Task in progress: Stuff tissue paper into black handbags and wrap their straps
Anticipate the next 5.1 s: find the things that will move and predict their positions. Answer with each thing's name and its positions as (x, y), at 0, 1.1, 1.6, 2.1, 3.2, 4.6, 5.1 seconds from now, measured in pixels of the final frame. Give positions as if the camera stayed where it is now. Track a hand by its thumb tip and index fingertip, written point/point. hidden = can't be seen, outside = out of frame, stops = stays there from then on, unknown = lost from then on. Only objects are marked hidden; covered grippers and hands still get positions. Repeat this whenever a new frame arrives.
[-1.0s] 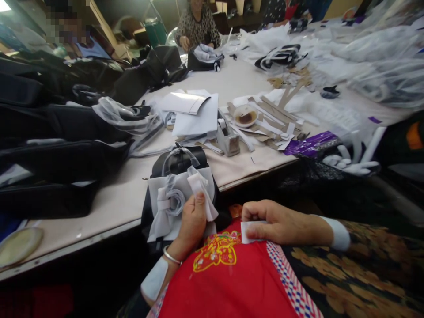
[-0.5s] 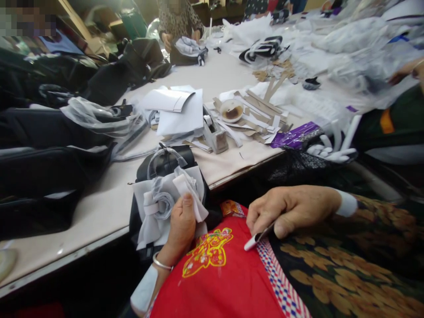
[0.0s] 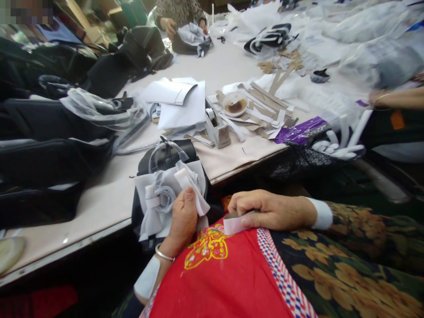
black handbag with wrapped straps: hidden (168, 191) (169, 193) (166, 195) (155, 204) (155, 210) (158, 207)
white cardboard strip: (235, 224) (230, 213) (233, 213) (206, 190) (191, 210) (182, 205) (185, 205)
right hand: (240, 225)/(248, 226) (226, 219)/(235, 218) (234, 213)/(235, 219) (200, 186)/(210, 191) (188, 207)/(183, 203) (180, 203)/(184, 203) (181, 201)/(185, 200)

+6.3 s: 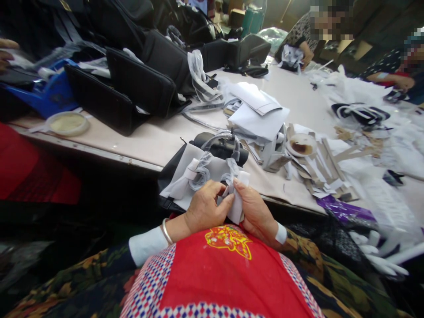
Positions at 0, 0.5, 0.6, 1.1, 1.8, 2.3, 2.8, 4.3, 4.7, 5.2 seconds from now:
white cardboard strip: (225, 193) hidden hidden hidden (228, 190) (228, 188) (229, 185) (235, 186) (234, 186) (231, 188)
left hand: (230, 195)/(227, 195) (230, 186)/(234, 185) (231, 187)/(234, 187) (227, 182)/(227, 180) (230, 189)/(228, 201) (234, 195)/(229, 194) (246, 208)/(233, 191) (238, 193)/(232, 188) (238, 193)/(235, 185) (235, 195)/(237, 190)
right hand: (234, 179)/(230, 183) (239, 182)/(231, 188) (240, 182)/(230, 186) (236, 180)/(230, 184) (228, 189)/(227, 193) (231, 187)/(228, 186) (230, 183)/(230, 185) (252, 188)/(252, 195) (248, 199)/(238, 189) (236, 188)/(238, 194)

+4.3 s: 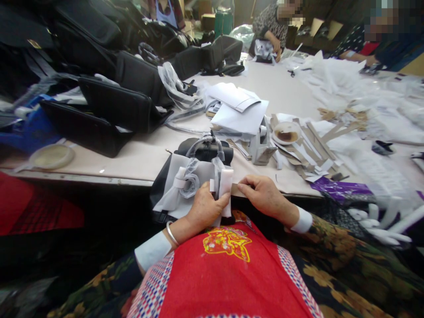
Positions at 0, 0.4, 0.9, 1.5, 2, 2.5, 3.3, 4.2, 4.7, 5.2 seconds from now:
left hand: (228, 193)/(222, 189) (228, 193)/(225, 186) (225, 196)/(227, 191) (229, 191)/(229, 188) (228, 192)/(228, 185) (228, 195)/(231, 192) (227, 192)/(231, 195) (226, 187)/(229, 189) stops
right hand: (240, 186)/(241, 193) (235, 199)/(225, 191) (223, 189)/(226, 194) (221, 189)/(214, 188) (219, 188)/(225, 191) (229, 195)/(224, 195) (240, 186)/(237, 191) (226, 186)/(227, 192) (273, 133)/(271, 138) (272, 154)/(273, 157)

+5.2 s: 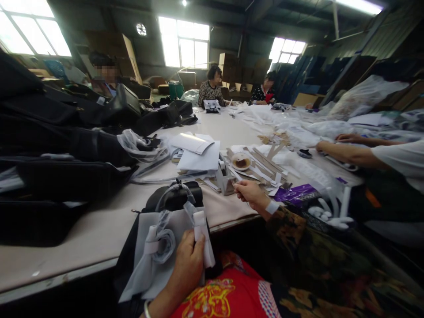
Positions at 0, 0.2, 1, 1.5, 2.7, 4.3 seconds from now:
black handbag with wrapped straps: (169, 243) (168, 241) (170, 243) (169, 243) (172, 240) (177, 251)
piece of clear tape: (234, 179) (234, 186) (203, 233) (203, 233) hidden hidden
left hand: (203, 235)/(206, 238) (202, 235)/(206, 238) (205, 237)/(208, 240) (205, 237)/(207, 242) (200, 241)/(206, 232) (203, 287)/(205, 265)
right hand: (235, 185)/(236, 187) (233, 191)/(237, 193) (204, 233)/(216, 240) (205, 232)/(215, 240) (202, 235)/(206, 239) unknown

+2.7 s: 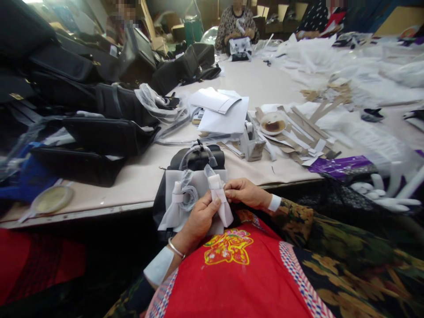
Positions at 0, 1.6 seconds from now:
black handbag with wrapped straps: (193, 194) (198, 203)
white cardboard strip: (217, 194) (222, 185)
left hand: (220, 198)/(226, 192) (222, 233)/(224, 217)

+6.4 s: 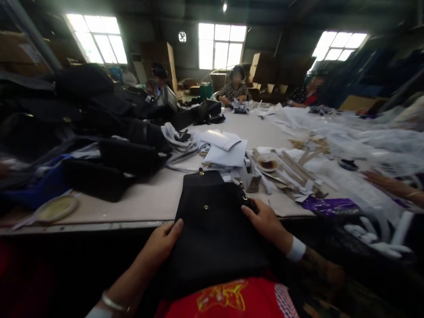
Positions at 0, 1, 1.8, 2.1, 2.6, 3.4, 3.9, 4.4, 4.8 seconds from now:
black handbag with wrapped straps: (213, 234) (214, 232) (214, 226) (216, 224) (214, 221) (207, 221) (211, 224) (211, 227) (209, 224)
right hand: (243, 207)/(244, 201) (234, 192)/(237, 194) (239, 190)/(239, 184) (239, 191)/(239, 182) (216, 188)/(216, 174) (192, 190)/(194, 186) (191, 183)/(194, 183) (181, 193)/(191, 192) (174, 196)/(185, 193)

